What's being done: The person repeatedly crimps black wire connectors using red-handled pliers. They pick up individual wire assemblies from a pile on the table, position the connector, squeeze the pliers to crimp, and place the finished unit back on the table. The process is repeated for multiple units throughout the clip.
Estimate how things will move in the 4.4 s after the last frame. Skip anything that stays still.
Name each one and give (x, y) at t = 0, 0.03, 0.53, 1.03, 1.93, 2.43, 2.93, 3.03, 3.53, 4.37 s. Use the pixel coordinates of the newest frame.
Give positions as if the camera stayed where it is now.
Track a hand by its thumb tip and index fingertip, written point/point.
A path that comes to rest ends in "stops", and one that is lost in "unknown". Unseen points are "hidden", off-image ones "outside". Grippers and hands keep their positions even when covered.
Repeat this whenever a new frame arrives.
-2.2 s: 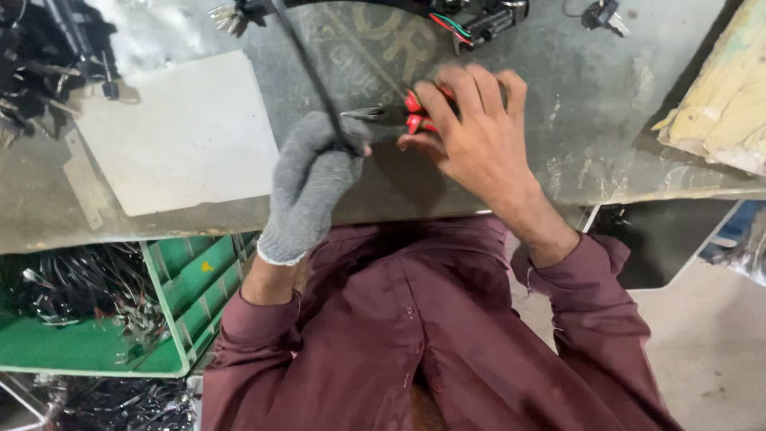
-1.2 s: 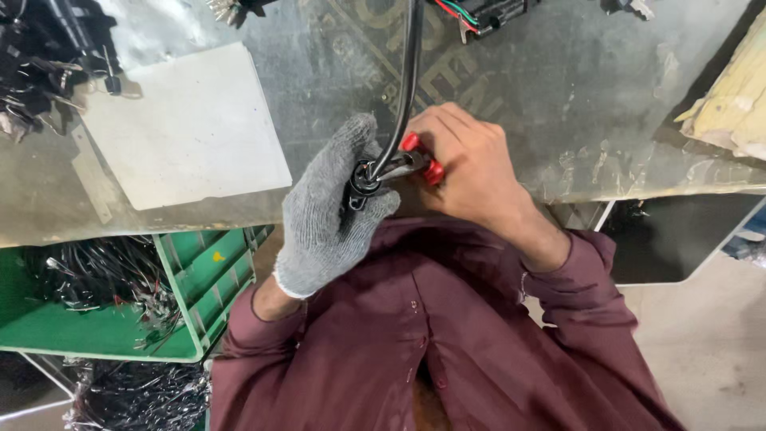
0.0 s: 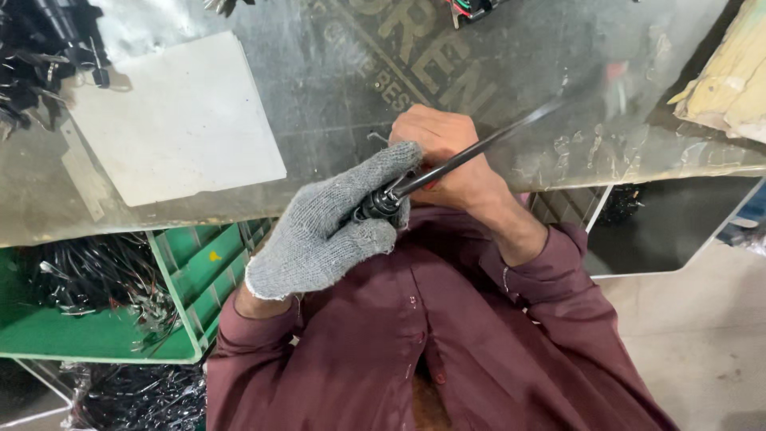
red-handled needle-nose pliers: (425, 182) (427, 181) (409, 91) stops
black ignition switch with cable: (421, 181) (423, 178) (19, 72) hidden hidden hidden hidden hidden hidden hidden
black ignition switch with cable: hidden hidden hidden hidden (360, 176) (471, 165) (490, 204) (494, 173) (496, 126) (329, 165)
left hand: (387, 233)/(402, 153) (386, 232)/(400, 153) (85, 118)/(48, 77) (357, 106)/(325, 39) (340, 127)/(361, 88) (448, 195)/(456, 177) (462, 233)/(480, 201) (449, 204)/(465, 188) (432, 169)/(441, 170) (391, 162)/(365, 143)
right hand: (389, 170)/(407, 150) (390, 170)/(410, 153) (392, 93)/(432, 25) outside (368, 212)/(377, 196) (505, 174)/(460, 158) (654, 176)/(546, 209) (723, 106)/(580, 168) outside (427, 139)/(417, 102)

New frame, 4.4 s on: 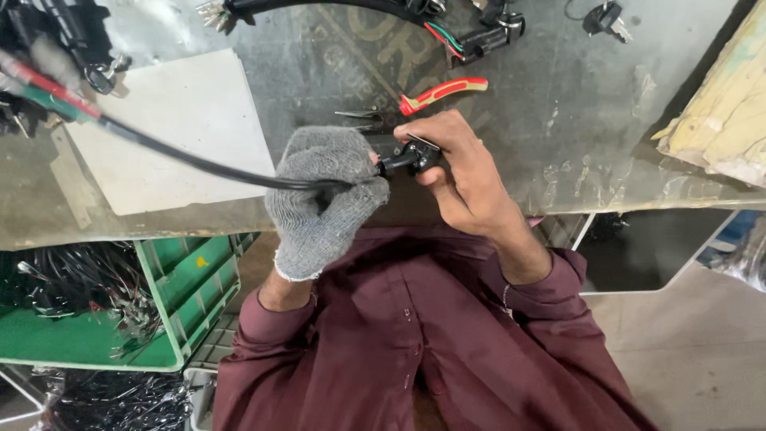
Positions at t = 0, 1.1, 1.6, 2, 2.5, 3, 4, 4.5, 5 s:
black ignition switch with cable: (323, 184) (547, 118) hidden hidden hidden hidden hidden hidden hidden
black ignition switch with cable: hidden hidden hidden hidden (422, 131) (351, 202) (367, 105) (327, 169) (383, 116)
left hand: (385, 184)/(360, 166) (364, 154)/(353, 109) (401, 192)/(409, 169) (403, 163)/(404, 123) (412, 232)/(413, 208) (391, 144)/(382, 130) (380, 153)/(390, 126) (389, 179)/(317, 104) (411, 178)/(379, 112)
right hand: (421, 162)/(413, 127) (541, 125)/(585, 81) unknown

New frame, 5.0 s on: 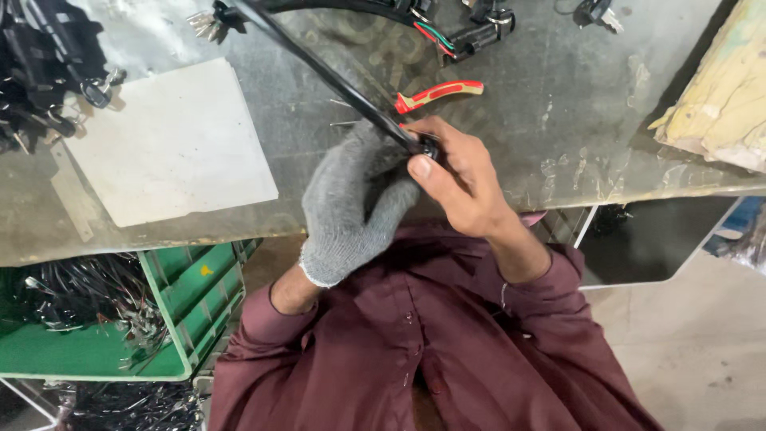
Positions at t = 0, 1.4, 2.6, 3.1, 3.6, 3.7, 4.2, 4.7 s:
red-handled needle-nose pliers: (407, 110) (417, 106) (419, 169) (441, 183) (417, 140) (419, 124) (430, 116) (430, 116)
black ignition switch with cable: (377, 117) (366, 120) (393, 147) (441, 176) (294, 145) (100, 127) hidden hidden
black ignition switch with cable: hidden hidden hidden hidden hidden hidden (340, 39) (430, 124)
left hand: (407, 179)/(373, 114) (352, 176)/(361, 151) (389, 197)/(352, 135) (415, 239)/(408, 161) (318, 163)/(282, 117) (170, 136)/(105, 88) (319, 129)/(292, 75) (347, 163)/(358, 137)
right hand: (417, 164)/(410, 139) (413, 132)/(439, 73) (408, 172)/(418, 151) (386, 166)/(420, 156) (399, 159)/(428, 118) (398, 147)/(433, 86) (354, 92)/(389, 36) (401, 119)/(368, 138)

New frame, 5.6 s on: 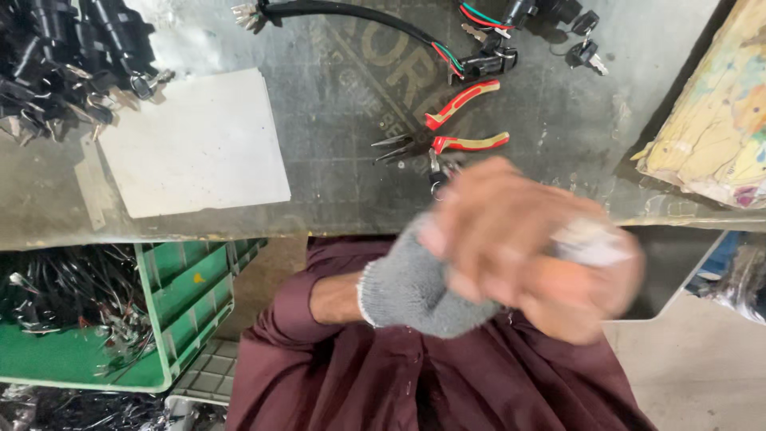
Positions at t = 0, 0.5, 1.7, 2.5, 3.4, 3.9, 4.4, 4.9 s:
red-handled needle-nose pliers: (438, 134) (438, 134) (438, 134) (438, 134) (499, 155) (440, 181) (432, 178) (427, 186)
black ignition switch with cable: (467, 245) (481, 167) (377, 157) (347, 242) (415, 150) (424, 168) (393, 151) (412, 149)
left hand: (490, 282)/(500, 252) (422, 197)/(438, 184) (409, 186)/(383, 143) (403, 263)/(419, 232) (389, 204)/(403, 170) (403, 218)/(388, 137) (405, 206)/(366, 148) (386, 204)/(378, 146)
right hand: (605, 268)/(518, 263) (674, 115)/(641, 86) (423, 185)/(417, 156) (423, 259)/(391, 229) (442, 159)/(460, 133) (419, 171)/(431, 153) (421, 184)/(431, 162) (415, 200)/(431, 170)

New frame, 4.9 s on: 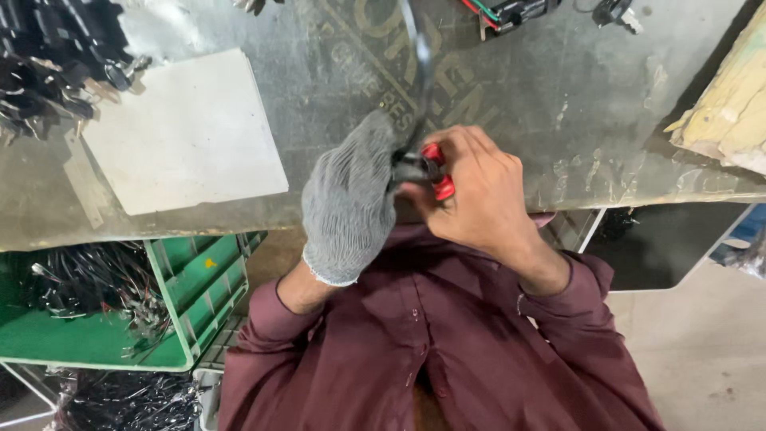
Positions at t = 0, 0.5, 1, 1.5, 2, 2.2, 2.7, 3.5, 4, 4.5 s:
red-handled needle-nose pliers: (433, 171) (427, 142) (439, 104) stops
black ignition switch with cable: (416, 129) (375, 146) hidden hidden hidden hidden hidden hidden hidden hidden
black ignition switch with cable: (481, 12) (481, 12) outside (444, 113) (352, 332) (379, 216) (525, 279) (325, 159) (326, 165) (325, 158)
left hand: (390, 190)/(379, 128) (379, 192)/(367, 114) (340, 117)/(309, 61) (428, 226)/(422, 190) (396, 181)/(414, 160) (299, 223)/(304, 163) (480, 278)/(491, 265) (381, 170)/(379, 140) (404, 177)/(363, 124) (395, 150)/(364, 117)
right hand: (422, 184)/(437, 152) (420, 146)/(426, 115) outside (433, 106)/(408, 97) (335, 321)/(340, 294) (353, 218)/(371, 199) outside/(621, 256) (405, 187)/(410, 134) (427, 169)/(418, 135) (415, 159)/(415, 124)

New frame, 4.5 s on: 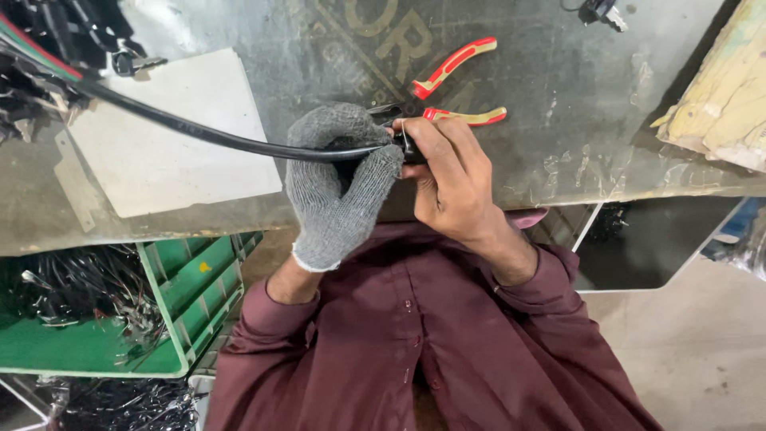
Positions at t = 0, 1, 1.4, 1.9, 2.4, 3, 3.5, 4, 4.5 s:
red-handled needle-nose pliers: (429, 103) (429, 103) (429, 103) (505, 94) (432, 159) (423, 165) (420, 161) (413, 121) (431, 103)
black ignition switch with cable: (317, 154) (335, 218) (345, 94) (388, 114) (421, 140) (400, 134) (404, 126) (285, 134) hidden
left hand: (388, 149)/(356, 115) (399, 249)/(406, 223) (363, 141)/(367, 100) (378, 172)/(396, 146) (389, 214)/(393, 139) (395, 190)/(363, 123) (389, 191)/(372, 122) (290, 153)/(265, 104) (364, 131)/(338, 74)
right hand: (408, 157)/(407, 122) (409, 241)/(393, 232) (373, 183)/(387, 111) (469, 118)/(472, 89) (425, 151)/(433, 131) (416, 167)/(423, 146) (403, 169)/(422, 146) (396, 141)/(418, 97) unknown

